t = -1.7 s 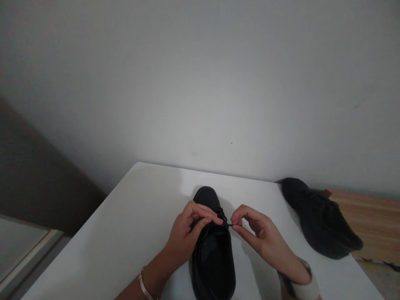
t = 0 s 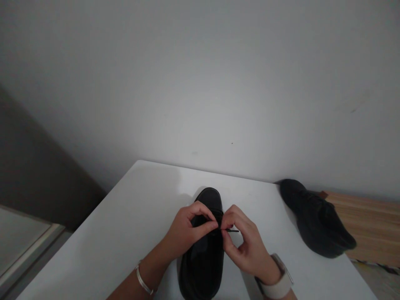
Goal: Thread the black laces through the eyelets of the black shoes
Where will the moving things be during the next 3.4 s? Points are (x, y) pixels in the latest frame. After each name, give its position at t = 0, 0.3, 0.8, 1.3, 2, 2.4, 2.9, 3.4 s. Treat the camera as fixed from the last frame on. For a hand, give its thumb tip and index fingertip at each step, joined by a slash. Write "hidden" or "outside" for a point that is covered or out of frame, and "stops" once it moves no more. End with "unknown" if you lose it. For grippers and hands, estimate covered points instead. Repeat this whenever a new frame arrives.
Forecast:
black shoe: (202, 247) (204, 248) (205, 251) (205, 249) (205, 245) (205, 242) (235, 239) (283, 210)
black shoelace: (221, 227) (218, 226) (218, 220) (216, 222) (215, 222) (209, 225) (237, 215) (285, 197)
left hand: (216, 224)/(215, 224) (214, 228)/(211, 226) (210, 223)/(215, 233) (212, 223)/(217, 227) (213, 232)/(202, 231) (190, 195)/(193, 201) (195, 200)/(198, 204) (202, 205)/(204, 213)
right hand: (224, 232)/(224, 236) (222, 231)/(220, 233) (221, 219)/(218, 222) (218, 219)/(215, 222) (223, 217)/(220, 221) (220, 234)/(225, 211) (256, 230)/(248, 210) (303, 209)/(296, 195)

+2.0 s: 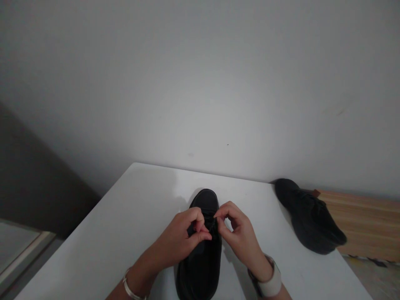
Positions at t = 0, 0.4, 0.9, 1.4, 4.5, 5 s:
black shoe: (201, 247) (201, 243) (232, 238) (278, 209) stops
black shoelace: (211, 223) (206, 227) (233, 215) (279, 196) stops
left hand: (209, 234)/(198, 233) (185, 197)/(189, 203) (191, 202)/(194, 206) (198, 206)/(200, 215) unknown
right hand: (219, 219)/(216, 222) (216, 235)/(221, 212) (252, 230)/(243, 211) (296, 208)/(290, 194) unknown

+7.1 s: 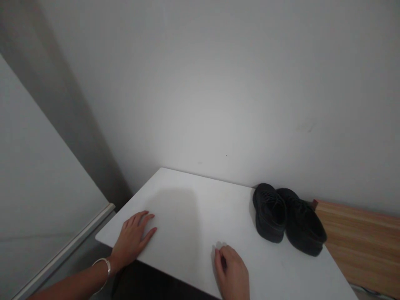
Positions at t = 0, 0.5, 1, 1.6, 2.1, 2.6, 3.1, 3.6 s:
black shoe: (269, 212) (269, 212) (268, 211) (234, 228) (202, 233) stops
black shoelace: (269, 201) (269, 201) (270, 200) (236, 214) (204, 218) stops
right hand: (216, 250)/(217, 262) (215, 253)/(216, 265) (268, 224)/(275, 214) (231, 261)/(235, 259) (190, 268)/(194, 263) (237, 266)/(244, 251) (231, 264)/(234, 256) (227, 263)/(229, 256)

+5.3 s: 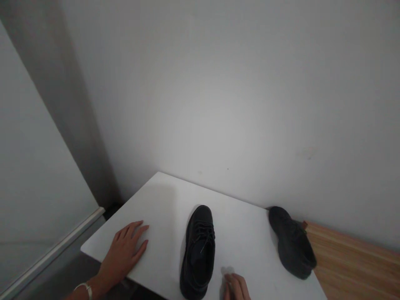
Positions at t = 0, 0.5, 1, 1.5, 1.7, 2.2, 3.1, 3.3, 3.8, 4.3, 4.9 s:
black shoe: (199, 252) (199, 252) (201, 250) (203, 247) (202, 245) (199, 243) (206, 234) (206, 237) (204, 243) (203, 241) (202, 246)
black shoelace: (203, 233) (208, 238) (211, 241) (211, 238) (209, 236) (206, 234) (211, 231) (207, 232) (205, 235) stops
left hand: (145, 241)/(148, 229) (203, 242)/(210, 236) (203, 242)/(210, 242) (202, 242)/(205, 244) (203, 251)/(200, 255) (181, 230)/(177, 243) (203, 231)/(205, 237) (205, 235)/(208, 232) (204, 240)/(207, 236) stops

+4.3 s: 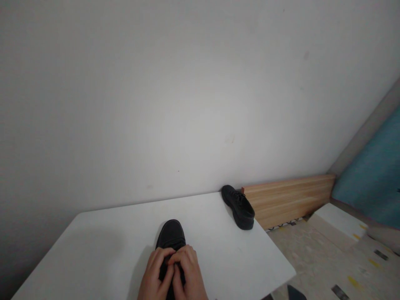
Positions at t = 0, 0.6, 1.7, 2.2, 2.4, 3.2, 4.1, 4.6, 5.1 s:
black shoe: (170, 263) (171, 271) (170, 282) (171, 271) (169, 261) (166, 276) (169, 260) (169, 257) (169, 263)
black shoelace: (170, 257) (171, 259) (170, 260) (174, 252) (171, 250) (172, 256) (178, 249) (170, 247) (173, 250)
left hand: (172, 260)/(175, 254) (173, 261)/(175, 254) (173, 262)/(175, 256) (167, 254)/(163, 261) (165, 256)/(159, 266) (162, 255)/(162, 265) (164, 247)/(168, 255) (142, 244)/(143, 283) (164, 253)/(161, 257)
right hand: (177, 266)/(169, 266) (177, 268)/(169, 268) (177, 269)/(168, 268) (181, 247)/(181, 245) (181, 247)/(181, 250) (181, 262)/(184, 266) (192, 251)/(196, 264) (184, 243)/(186, 252) (181, 245)/(183, 251)

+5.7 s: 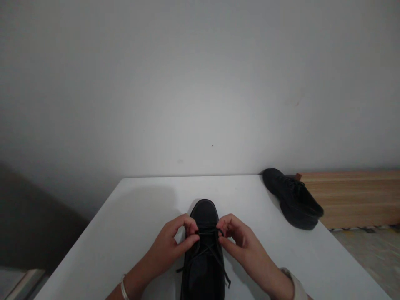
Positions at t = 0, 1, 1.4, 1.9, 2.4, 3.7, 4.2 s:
black shoelace: (208, 236) (210, 234) (210, 231) (206, 227) (206, 230) (210, 236) (211, 235)
left hand: (197, 235)/(195, 234) (195, 237)/(188, 238) (194, 231)/(189, 238) (187, 225)/(185, 229) (177, 227)/(180, 233) (197, 225)/(199, 223) (199, 228)/(199, 230)
right hand: (216, 235)/(217, 230) (225, 226)/(229, 231) (228, 219)/(229, 233) (230, 219)/(232, 233) (237, 213)/(252, 235) (223, 232)/(227, 240) (222, 227)/(225, 235)

